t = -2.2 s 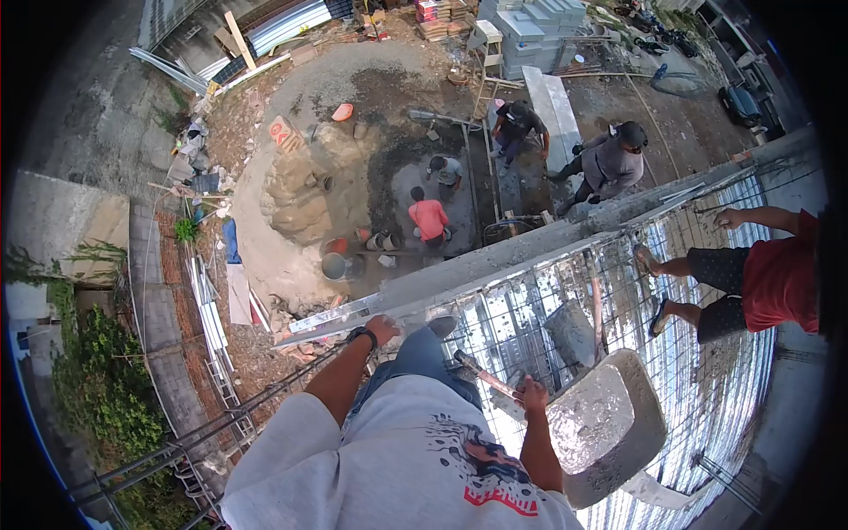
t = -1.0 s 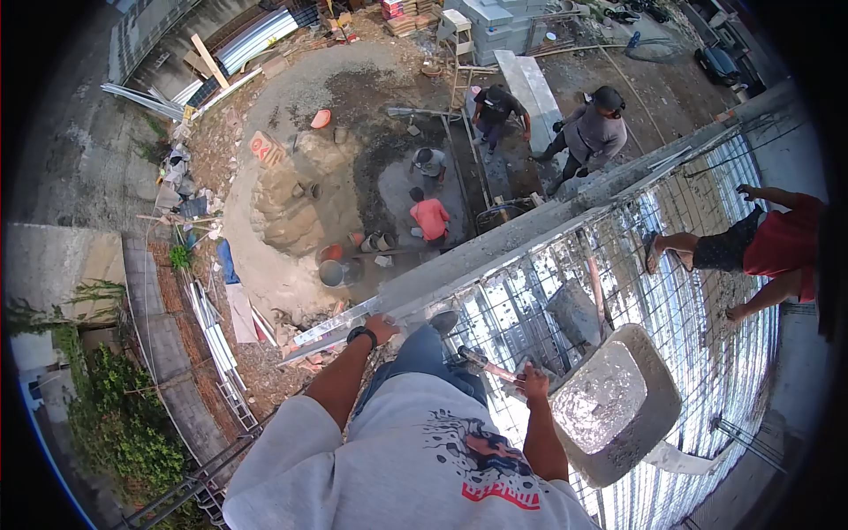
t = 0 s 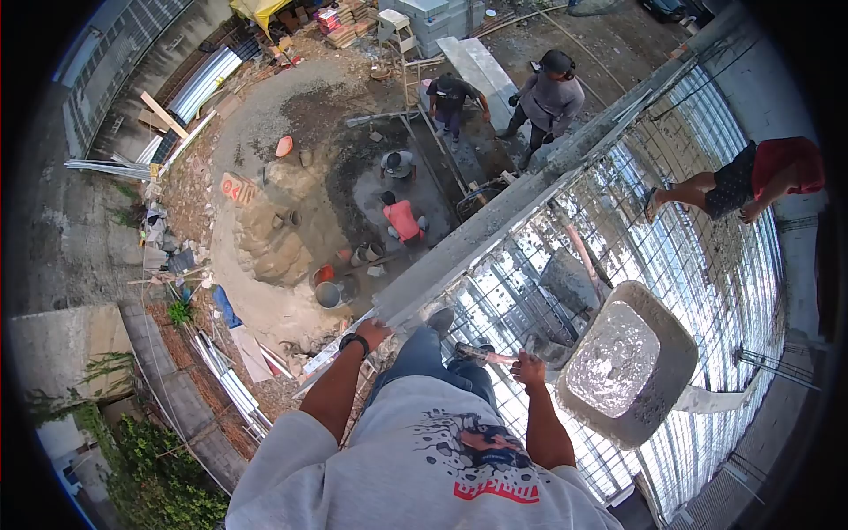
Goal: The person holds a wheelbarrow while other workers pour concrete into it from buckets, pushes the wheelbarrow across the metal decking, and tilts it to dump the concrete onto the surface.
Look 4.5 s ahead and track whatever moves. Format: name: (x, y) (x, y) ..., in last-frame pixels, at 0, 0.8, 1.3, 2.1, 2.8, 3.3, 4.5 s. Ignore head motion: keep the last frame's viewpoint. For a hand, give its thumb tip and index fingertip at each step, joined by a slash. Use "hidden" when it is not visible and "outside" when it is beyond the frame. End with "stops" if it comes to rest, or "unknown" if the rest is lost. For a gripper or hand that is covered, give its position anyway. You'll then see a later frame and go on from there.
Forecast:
left hand: (393, 330)/(383, 325) (394, 328)/(384, 324) (401, 324)/(393, 318) stops

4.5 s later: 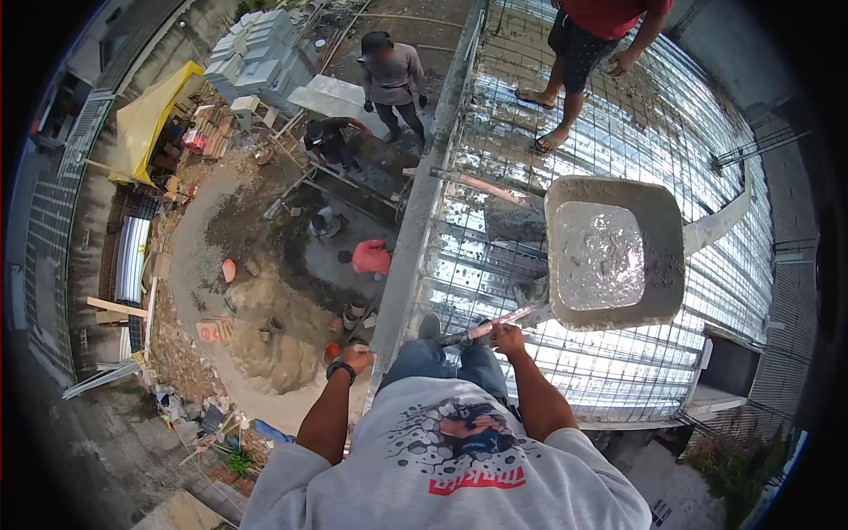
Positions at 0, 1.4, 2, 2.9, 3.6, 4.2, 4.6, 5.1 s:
left hand: (376, 357)/(366, 350) (380, 306)/(375, 303) (443, 307)/(433, 303) (395, 337)/(384, 337) (372, 356)/(365, 360) (409, 357)/(401, 358) (393, 330)/(385, 339) (442, 236)/(433, 234)
right hand: (493, 320)/(491, 334) (503, 336)/(502, 349) (534, 316)/(535, 327) (513, 303)/(513, 316) (497, 303)/(495, 316) (543, 331)/(539, 343) (536, 332)/(532, 342) (503, 329)/(497, 339)

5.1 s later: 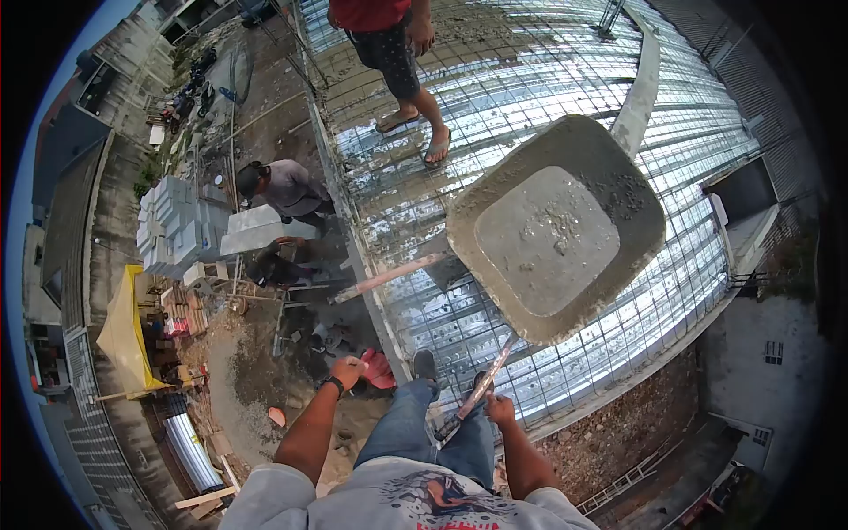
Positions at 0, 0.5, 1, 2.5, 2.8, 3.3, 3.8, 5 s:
wheelbarrow with wet concrete: (553, 233) (553, 233) (553, 233) (562, 228) (570, 230) (571, 230) (566, 229) (580, 241)
left hand: (367, 368)/(361, 370) (381, 393)/(376, 392) (399, 409)/(392, 404) (366, 300)/(351, 290) (375, 309)/(359, 301) (382, 319)/(367, 308) (379, 317)/(366, 308) (446, 402)/(430, 383)
right hand: (485, 394)/(487, 403) (467, 386)/(468, 395) (525, 400)/(526, 409) (465, 402)/(459, 416) (474, 410)/(468, 424) (482, 412)/(478, 424) (473, 411)/(470, 424) (474, 416)/(478, 422)

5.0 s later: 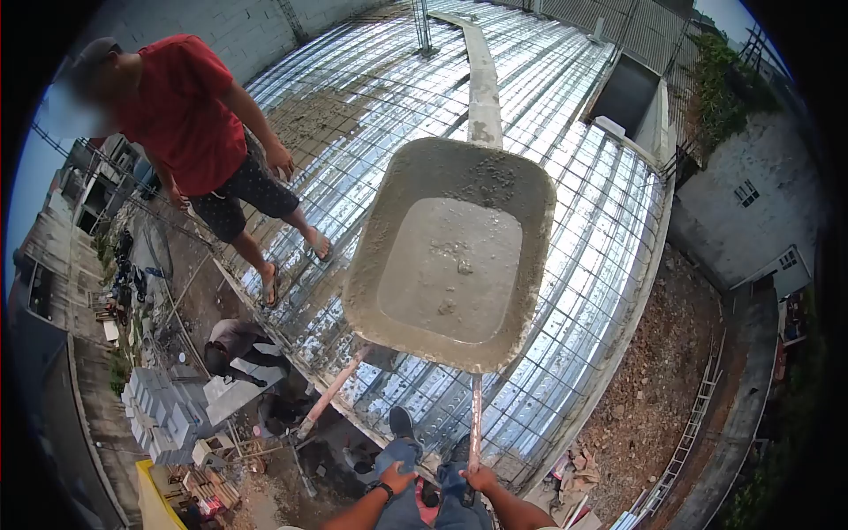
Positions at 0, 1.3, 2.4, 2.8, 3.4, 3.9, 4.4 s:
wheelbarrow with wet concrete: (450, 258) (451, 277) stops
left hand: (418, 473)/(399, 462) (413, 471)/(401, 467) (403, 475)/(394, 470) (399, 476)/(392, 473) (393, 479)/(386, 475) (394, 473)/(387, 469) (394, 470)/(388, 466)
right hand: (458, 472)/(471, 474) (514, 462)/(520, 466) (512, 464)/(521, 469) (510, 462)/(518, 467) stops

